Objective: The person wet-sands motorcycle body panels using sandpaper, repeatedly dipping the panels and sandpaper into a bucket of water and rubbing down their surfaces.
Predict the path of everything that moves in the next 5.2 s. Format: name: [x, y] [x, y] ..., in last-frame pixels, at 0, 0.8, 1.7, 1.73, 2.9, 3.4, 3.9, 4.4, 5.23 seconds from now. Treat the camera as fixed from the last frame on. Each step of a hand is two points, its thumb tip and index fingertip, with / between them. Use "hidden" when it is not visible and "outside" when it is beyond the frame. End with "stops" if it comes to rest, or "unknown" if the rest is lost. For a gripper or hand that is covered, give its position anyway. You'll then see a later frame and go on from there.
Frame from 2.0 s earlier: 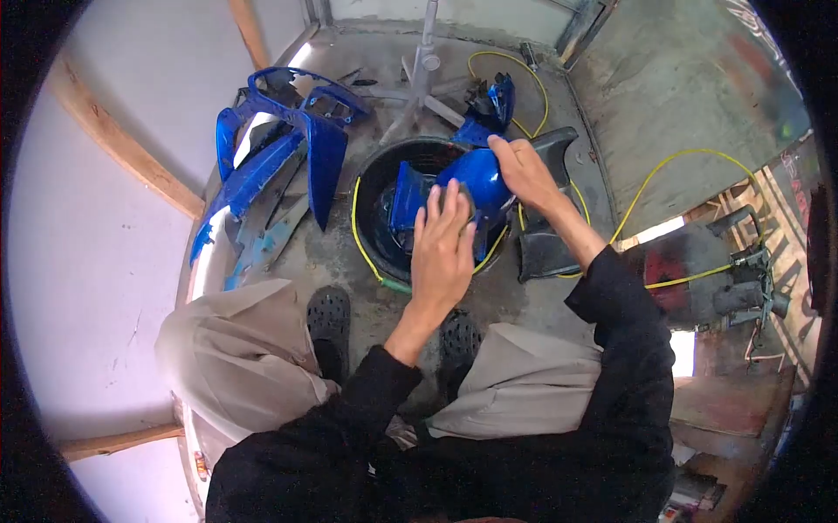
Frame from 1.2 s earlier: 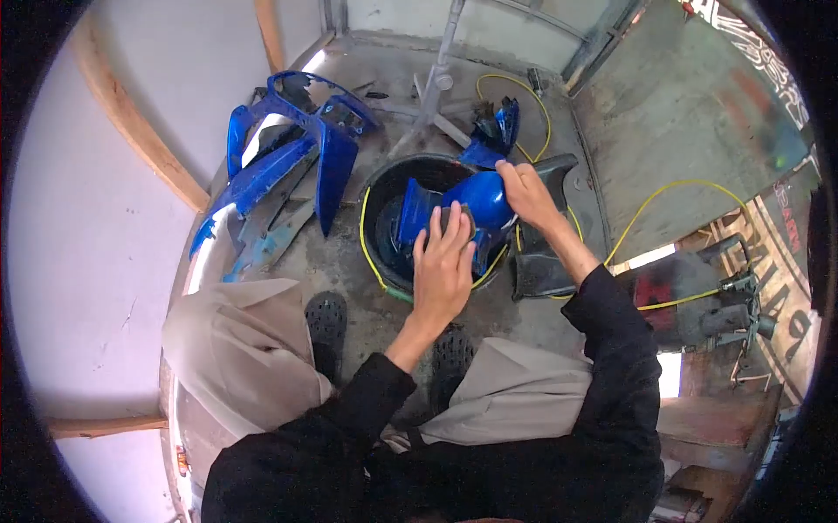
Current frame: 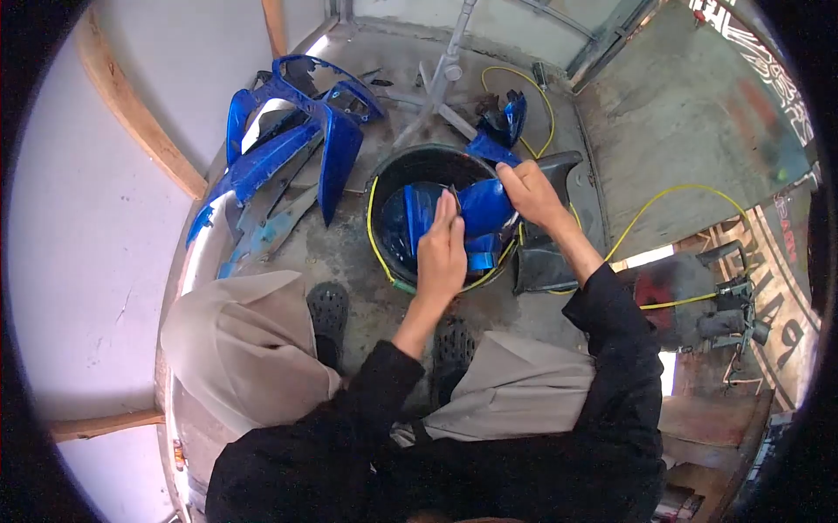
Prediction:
blue motorcycle front fender: [466, 218] [474, 217] [472, 212] [469, 211] [477, 211] [476, 212] [476, 214] [477, 214] [480, 206]
folded gray sandpaper: [452, 201] [465, 195] [474, 200] [488, 209] [464, 189] [465, 188] [467, 187] [466, 188] [404, 209]
left hand: [458, 218]/[451, 193] [471, 221]/[465, 188] [480, 222]/[477, 195] [484, 224]/[482, 197] [472, 209]/[463, 183] [471, 208]/[463, 183] [467, 207]/[464, 187] [464, 205]/[461, 189] [395, 224]/[394, 219]
right hand: [497, 164]/[518, 192] [497, 164]/[515, 191] [498, 159]/[516, 188] [501, 158]/[517, 187] [507, 156]/[520, 184] [504, 157]/[517, 184] [504, 158]/[520, 186] [508, 152]/[524, 185] [534, 145]/[541, 177]

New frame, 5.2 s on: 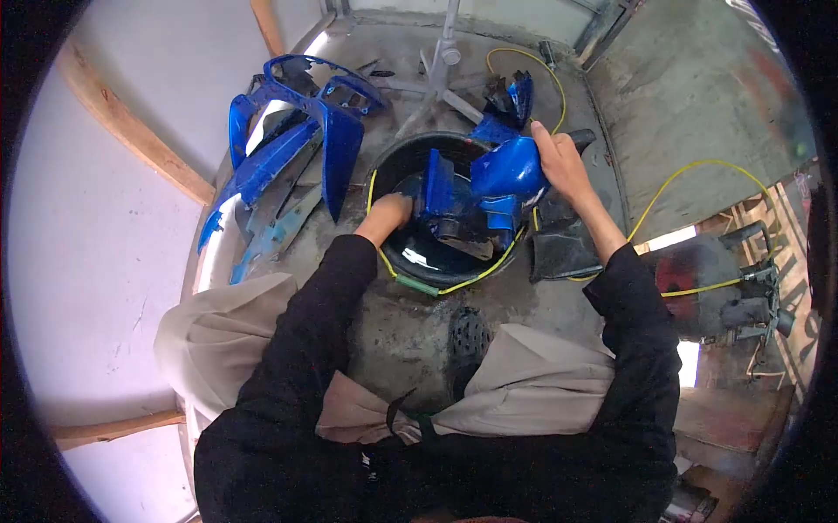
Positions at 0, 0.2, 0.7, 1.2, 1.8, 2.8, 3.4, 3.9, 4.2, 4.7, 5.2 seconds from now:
blue motorcycle front fender: [482, 194] [482, 193] [484, 192] [478, 188] [468, 195] [479, 194] [472, 200] [467, 203] [469, 201] [471, 200] [491, 192]
folded gray sandpaper: [410, 200] [414, 196] [415, 197] [494, 184] [494, 148] [481, 171] [465, 175] [447, 180] [464, 174] [478, 184] [443, 199]
left hand: [401, 216]/[401, 211] [403, 217]/[402, 209] [400, 208]/[399, 204] [491, 208]/[505, 172] [496, 195]/[500, 151] [477, 199]/[485, 170] [465, 204]/[467, 175] [448, 203]/[448, 176] [462, 201]/[465, 172] [478, 209]/[484, 176] [428, 206]/[434, 190]
right hand: [534, 123]/[546, 158] [534, 124]/[545, 157] [534, 122]/[545, 162] [524, 129]/[534, 167] [510, 136]/[525, 171] [515, 134]/[529, 166] [501, 143]/[522, 171] [497, 145]/[519, 172] [499, 142]/[520, 172] [502, 141]/[522, 173] [546, 127]/[548, 174]

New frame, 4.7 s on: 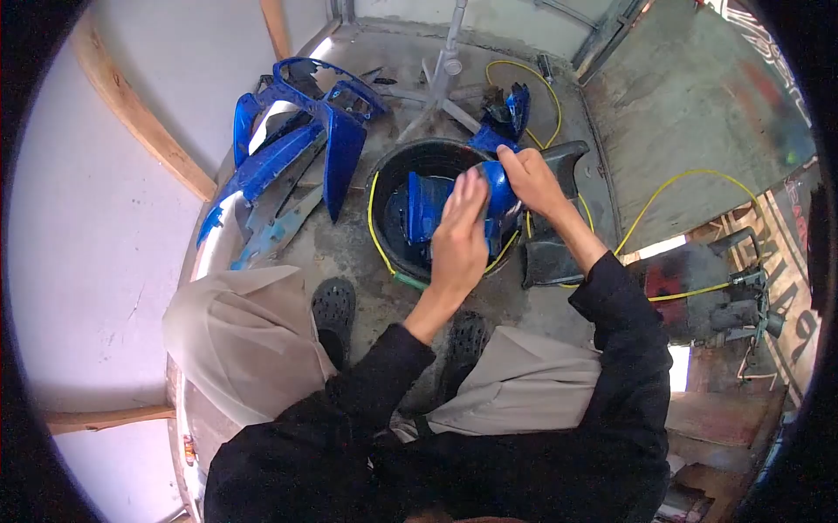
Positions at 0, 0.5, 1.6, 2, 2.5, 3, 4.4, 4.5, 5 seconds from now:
blue motorcycle front fender: [469, 201] [487, 195] [484, 205] [480, 188] [473, 158] [475, 157] [481, 158] [480, 158] [487, 157]
folded gray sandpaper: [477, 184] [443, 199] [413, 218] [430, 217] [404, 172] [401, 170] [407, 168] stops
small pink cloth: hidden hidden hidden hidden hidden hidden [454, 264] [448, 261] [482, 223]
left hand: [476, 208]/[482, 177] [429, 204]/[434, 190] [396, 210]/[407, 208] [464, 229]/[422, 197] [432, 171]/[393, 162] [434, 167]/[399, 160] [438, 168]/[406, 161] [437, 168]/[408, 163] [436, 171]/[400, 160]
right hand: [499, 146]/[518, 178] [541, 135]/[542, 180] [553, 180]/[551, 194] [551, 175]/[540, 189] [507, 206]/[503, 224] [464, 239]/[459, 235] [433, 256]/[437, 270] [429, 256]/[434, 270] [451, 206]/[471, 234]

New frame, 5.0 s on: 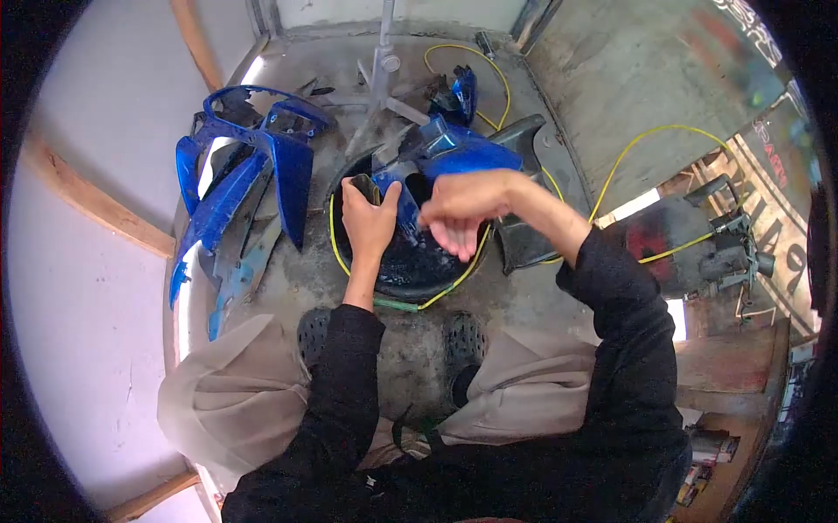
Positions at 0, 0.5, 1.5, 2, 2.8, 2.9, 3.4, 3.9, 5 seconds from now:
blue motorcycle front fender: [445, 157] [443, 170] [442, 198] [436, 228] [439, 240] [433, 247] [425, 246] [407, 241] [412, 256]
folded gray sandpaper: [365, 188] [365, 188] [366, 188] [374, 190] [408, 231] [404, 241] [371, 236] [384, 238] [386, 273]
small pink cloth: [454, 235] [463, 133] hidden hidden hidden hidden hidden hidden hidden
left hand: [394, 183]/[353, 179] [400, 183]/[350, 177] [394, 189]/[371, 179] [402, 196]/[369, 185] [394, 240]/[421, 223] [392, 244]/[418, 227] [381, 243]/[385, 229] [365, 242]/[397, 217] [371, 280]/[396, 253]
right hand: [418, 224]/[445, 249] [444, 110]/[453, 137] [482, 230]/[475, 215] [459, 234]/[471, 180] [462, 214]/[456, 207] [452, 223]/[446, 213] [447, 227]/[445, 219] [442, 224]/[447, 223] [434, 249]/[427, 228]

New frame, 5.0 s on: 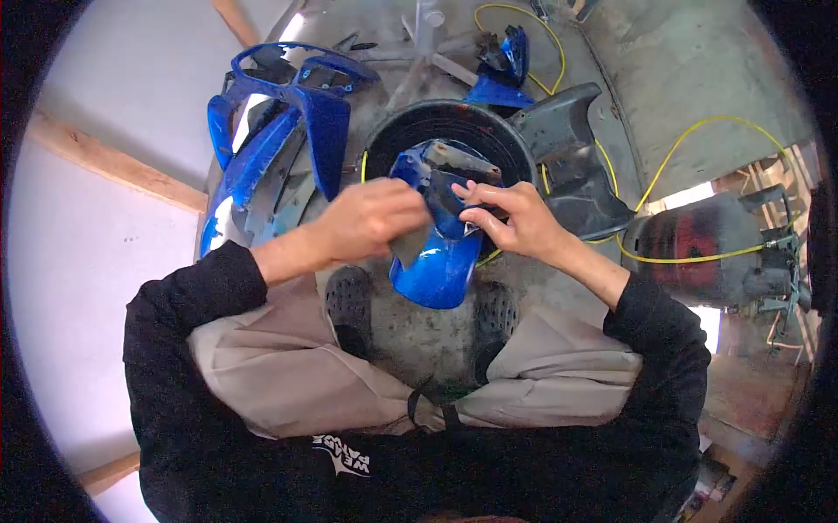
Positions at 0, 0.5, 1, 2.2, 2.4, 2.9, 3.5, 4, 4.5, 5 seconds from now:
folded gray sandpaper: [411, 242] [421, 262] [399, 235] [440, 267] [447, 288] [426, 278] [423, 260] [421, 232] [379, 146] [377, 141]
left hand: [394, 247]/[423, 220] [403, 256]/[436, 236] [372, 230]/[404, 209] [414, 260]/[439, 238] [428, 281]/[456, 266] [404, 266]/[426, 254] [401, 258]/[433, 243] [398, 231]/[431, 211] [371, 154]/[373, 144] [375, 138]/[373, 134]
right hand: [466, 219]/[461, 196] [463, 220]/[460, 203] [464, 221]/[463, 207] [463, 219]/[462, 201] [468, 213]/[469, 206] [465, 217]/[460, 199] [466, 216]/[461, 199] [481, 208]/[478, 202] [516, 179]/[529, 185] [526, 172]/[533, 177]

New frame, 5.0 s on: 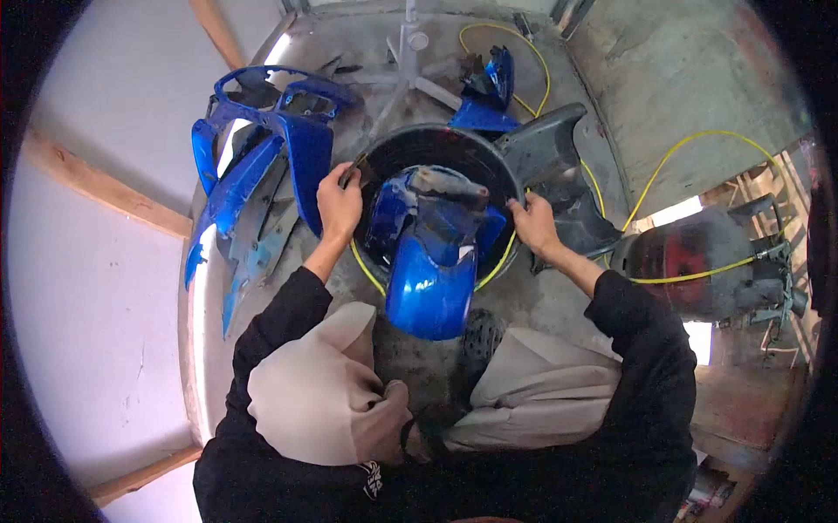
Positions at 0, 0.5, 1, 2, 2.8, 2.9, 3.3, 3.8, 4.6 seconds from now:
blue motorcycle front fender: [435, 248] [452, 247] [453, 265] [444, 207] [436, 190] [435, 193] [432, 206] [446, 251] [441, 250]
folded gray sandpaper: [359, 171] [370, 159] [370, 173] [364, 125] [368, 103] [368, 105] [375, 119] [379, 168] [382, 158]
black bucket with yellow handle: [437, 213] [449, 212] [452, 224] [441, 175] [440, 165] [439, 166] [440, 176] [448, 229] [446, 218]
left hand: [357, 168]/[355, 163] [368, 157]/[368, 154] [368, 171]/[369, 168] [364, 125]/[364, 122] [369, 105]/[366, 102] [370, 105]/[368, 102] [366, 129]/[366, 117] [369, 174]/[373, 164] [372, 164]/[373, 155]
right hand: [511, 200]/[518, 204] [525, 195]/[531, 203] [529, 211]/[539, 220] [516, 164]/[525, 176] [514, 161]/[522, 171] [514, 161]/[523, 171] [516, 170]/[525, 181] [525, 224]/[532, 233] [521, 213]/[535, 216]

